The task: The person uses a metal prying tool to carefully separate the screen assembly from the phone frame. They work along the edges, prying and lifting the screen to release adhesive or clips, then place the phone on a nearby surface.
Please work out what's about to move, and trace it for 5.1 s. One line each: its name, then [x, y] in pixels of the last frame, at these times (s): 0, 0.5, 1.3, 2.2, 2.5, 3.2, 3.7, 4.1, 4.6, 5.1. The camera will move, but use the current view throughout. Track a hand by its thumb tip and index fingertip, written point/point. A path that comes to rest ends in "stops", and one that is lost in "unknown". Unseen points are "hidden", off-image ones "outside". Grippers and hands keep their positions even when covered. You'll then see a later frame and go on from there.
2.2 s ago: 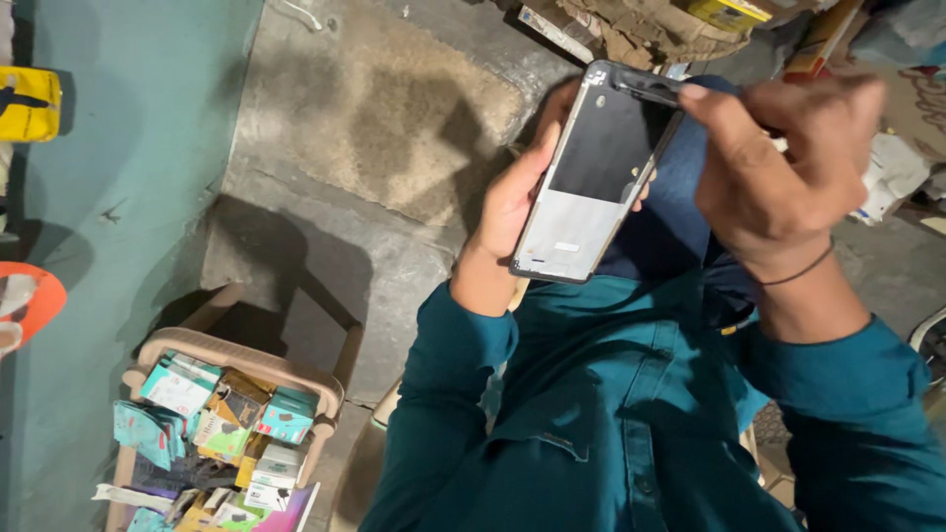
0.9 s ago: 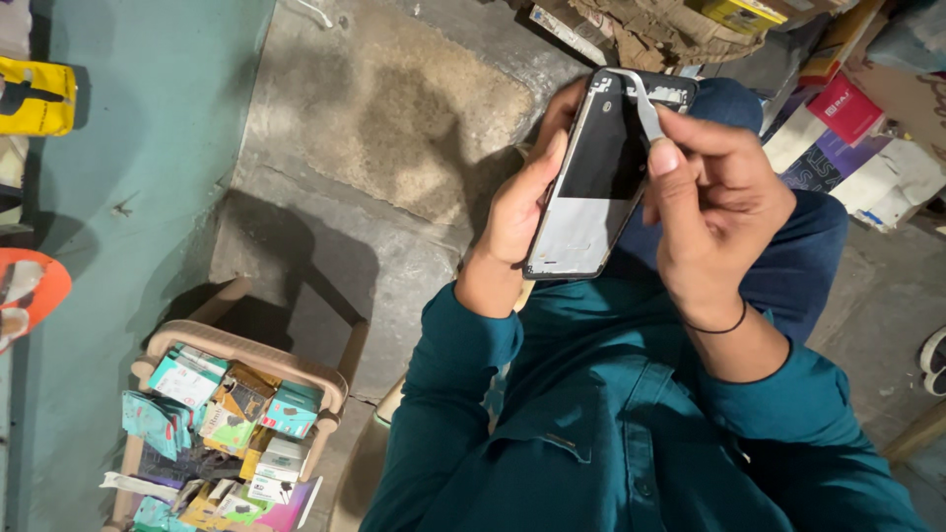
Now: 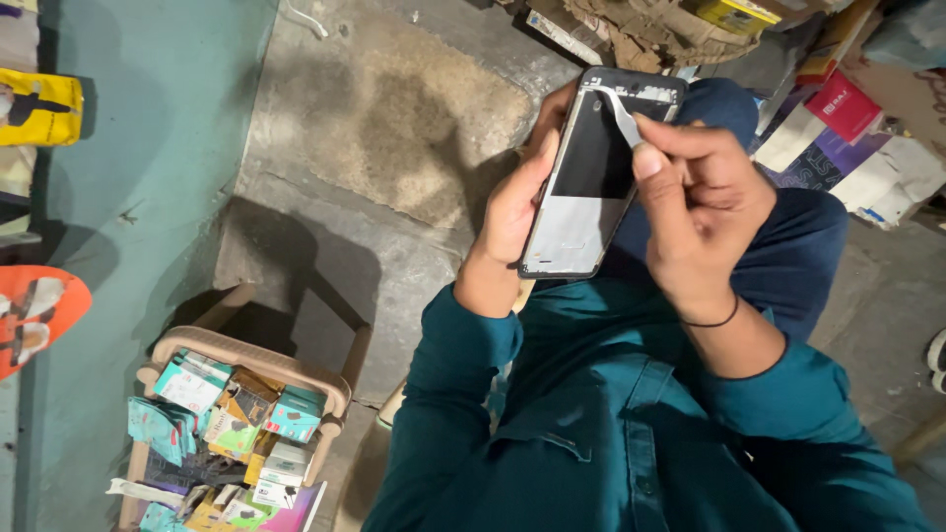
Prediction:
black and silver phone frame: [596, 173] [597, 176] [602, 176] [600, 176] [603, 176] [598, 174] [600, 174] [595, 173] [598, 185] [603, 195]
curved metal tweezers (prying tool): [627, 124] [640, 115] [643, 123] [632, 121] [640, 120] [624, 126] [621, 134] [606, 154] [642, 132] [629, 143]
left hand: [548, 138]/[587, 92] [546, 141]/[590, 93] [548, 142]/[585, 91] [550, 142]/[589, 93] [553, 142]/[590, 94] [548, 139]/[584, 92] [545, 133]/[584, 95] [543, 137]/[583, 89] [539, 137]/[591, 117] [546, 147]/[606, 128]
right hand: [646, 150]/[646, 138] [656, 147]/[656, 135] [659, 156]/[659, 147] [649, 154]/[649, 145] [657, 151]/[655, 137] [640, 154]/[642, 145] [646, 161]/[640, 155] [641, 183]/[639, 169] [669, 168]/[669, 146] [661, 167]/[660, 150]

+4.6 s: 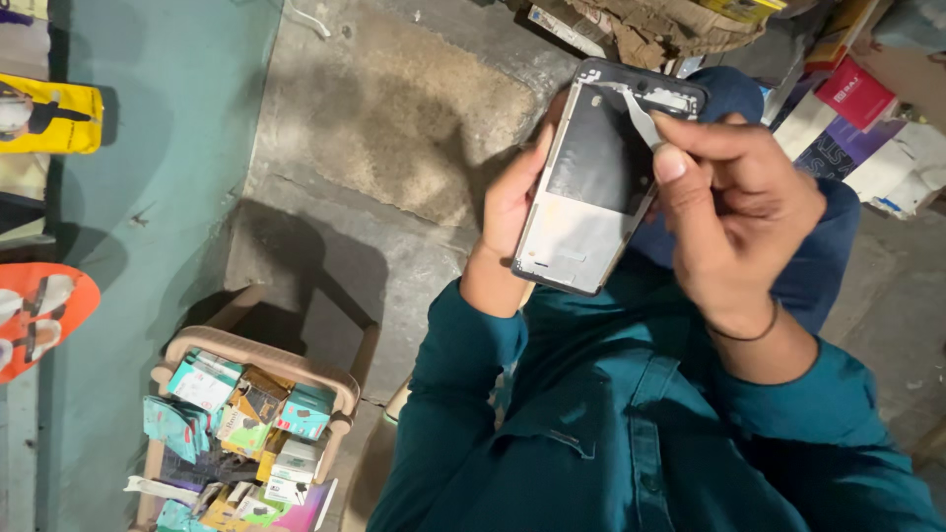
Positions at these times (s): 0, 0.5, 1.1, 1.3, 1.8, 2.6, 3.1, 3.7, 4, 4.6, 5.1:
curved metal tweezers (prying tool): [643, 121] [630, 132] [639, 128] [639, 129] [631, 133] [648, 115] [635, 128] [639, 116] [642, 110] [635, 126] [622, 141]
left hand: [541, 130]/[593, 109] [549, 140]/[608, 119] [549, 144]/[599, 107] [551, 146]/[602, 108] [544, 146]/[592, 98] [551, 143]/[596, 102] stops
right hand: [671, 156]/[671, 135] [662, 156]/[661, 139] [672, 159]/[671, 142] [663, 146]/[659, 135] [666, 142]/[662, 131] [683, 149]/[681, 127] [666, 153]/[667, 135] [673, 144]/[670, 122] [668, 140]/[668, 121] [666, 152]/[663, 144] [654, 169]/[651, 163]

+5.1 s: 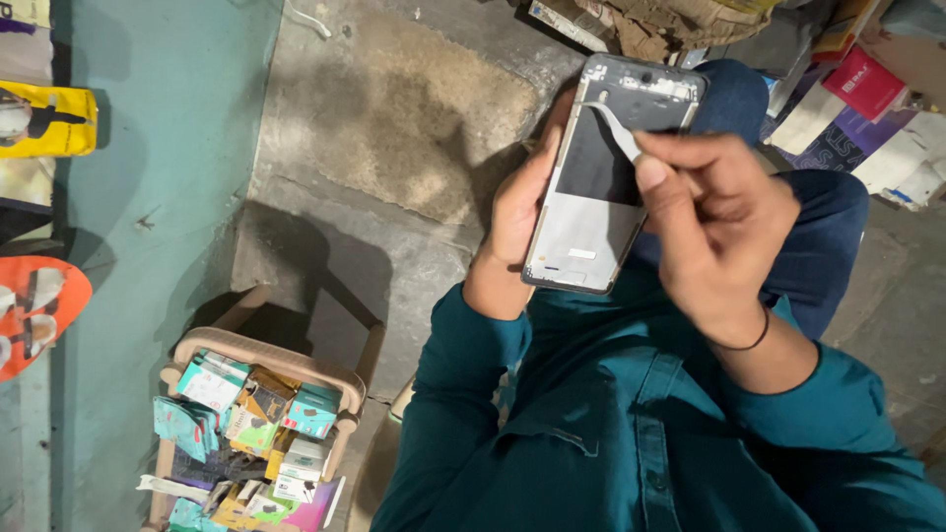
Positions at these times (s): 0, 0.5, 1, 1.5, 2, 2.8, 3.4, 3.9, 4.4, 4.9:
black and silver phone frame: [608, 176] [609, 174] [603, 171] [604, 168] [591, 151] [565, 119] [564, 117] [560, 110] stops
curved metal tweezers (prying tool): [622, 137] [624, 134] [607, 151] [605, 160] [587, 164] [558, 160] [549, 171] [545, 193] [538, 225] [556, 226]
left hand: [548, 135]/[585, 96] [553, 131]/[594, 95] [543, 132]/[583, 97] [546, 131]/[588, 93] [530, 111]/[578, 79] [503, 85]/[543, 40] [499, 83]/[545, 36] [500, 75]/[540, 32] [502, 76]/[530, 25] [501, 73]/[542, 32]
right hand: [655, 165]/[652, 159] [658, 170]/[653, 154] [642, 168]/[638, 159] [633, 174]/[631, 161] [612, 186]/[607, 166] [578, 176]/[574, 164] [577, 194]/[571, 184] [577, 213]/[567, 201] [564, 236]/[556, 222] [595, 244]/[574, 227]

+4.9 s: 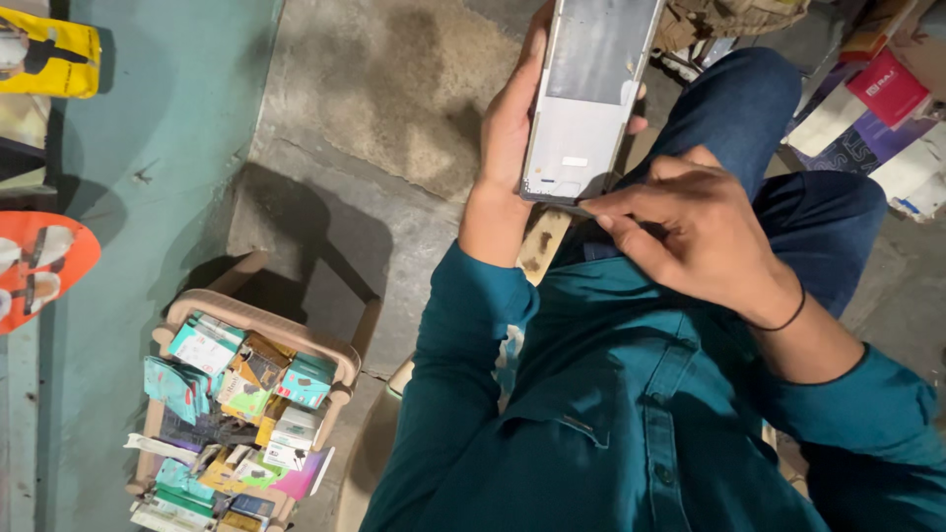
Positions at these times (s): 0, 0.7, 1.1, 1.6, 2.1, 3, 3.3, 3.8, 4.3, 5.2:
black and silver phone frame: [590, 84] [588, 83] [585, 86] [580, 84] [566, 78] [535, 68] [514, 59] [475, 61] [458, 72] [458, 83]
curved metal tweezers (prying tool): [573, 210] [570, 201] [562, 200] [574, 198] [554, 188] [562, 179] [583, 169] [591, 147] [604, 129] [587, 146]
left hand: [530, 44]/[577, 3] [523, 43]/[599, 21] [523, 39]/[613, 23] [518, 40]/[609, 25] [498, 39]/[594, 19] [465, 37]/[549, 8] [446, 38]/[527, 2] [406, 74]/[456, 3] [391, 117]/[416, 25] [395, 147]/[413, 42]
right hand: [613, 231]/[593, 212] [605, 215]/[593, 200] [600, 222]/[585, 200] [600, 218]/[586, 199] [608, 207]/[591, 186] [617, 198]/[602, 180] [629, 192]/[608, 169] [619, 174]/[610, 149] [614, 151]/[615, 136] [600, 163]/[601, 148]

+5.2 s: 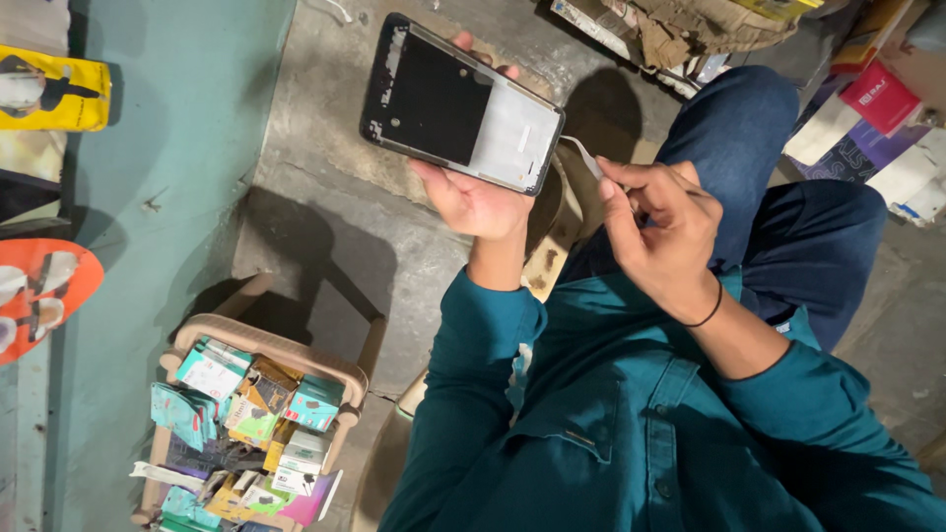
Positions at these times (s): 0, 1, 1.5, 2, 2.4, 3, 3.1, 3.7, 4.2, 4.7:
black and silver phone frame: [463, 106] [463, 135] [456, 145] [458, 150] [462, 150] [471, 140] stops
curved metal tweezers (prying tool): [591, 164] [584, 188] [564, 214] [559, 207] [554, 215] [550, 169] [552, 155] [569, 179] stops
left hand: [402, 170]/[418, 69] [440, 213]/[379, 106] [454, 215]/[370, 121] [466, 223]/[372, 131] [476, 220]/[372, 137] [473, 211]/[396, 111] [472, 215]/[402, 109] [448, 215]/[402, 103] stops
right hand: [604, 180]/[605, 166] [596, 213]/[598, 181] [576, 233]/[563, 200] [571, 235]/[557, 198] [565, 231]/[551, 190] [567, 210]/[553, 163] [567, 204]/[552, 150] [582, 203]/[570, 166] stops

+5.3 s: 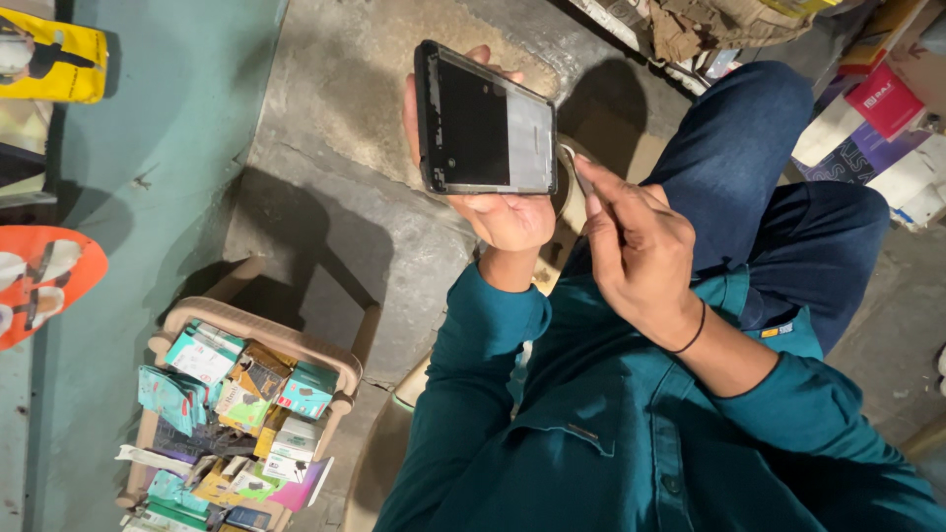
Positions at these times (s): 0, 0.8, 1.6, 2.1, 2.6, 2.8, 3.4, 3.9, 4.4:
black and silver phone frame: [488, 126] [504, 132] [502, 126] [498, 125] [500, 126] [498, 126] [498, 125] [496, 122] [492, 105]
curved metal tweezers (prying tool): [581, 174] [577, 169] [588, 154] [590, 154] [589, 152] [587, 154] [583, 129] [582, 128] [600, 132]
left hand: [471, 201]/[416, 86] [481, 203]/[430, 85] [478, 202]/[427, 81] [477, 204]/[425, 82] [483, 201]/[429, 83] [475, 200]/[427, 85] [470, 200]/[429, 84] [475, 199]/[425, 78] [439, 160]/[452, 70]
right hand: [591, 199]/[583, 162] [590, 188]/[574, 151] [601, 181]/[591, 142] [601, 179]/[592, 139] [600, 175]/[588, 137] [597, 178]/[587, 138] [599, 171]/[589, 129] [600, 172]/[588, 131] [621, 172]/[613, 138]

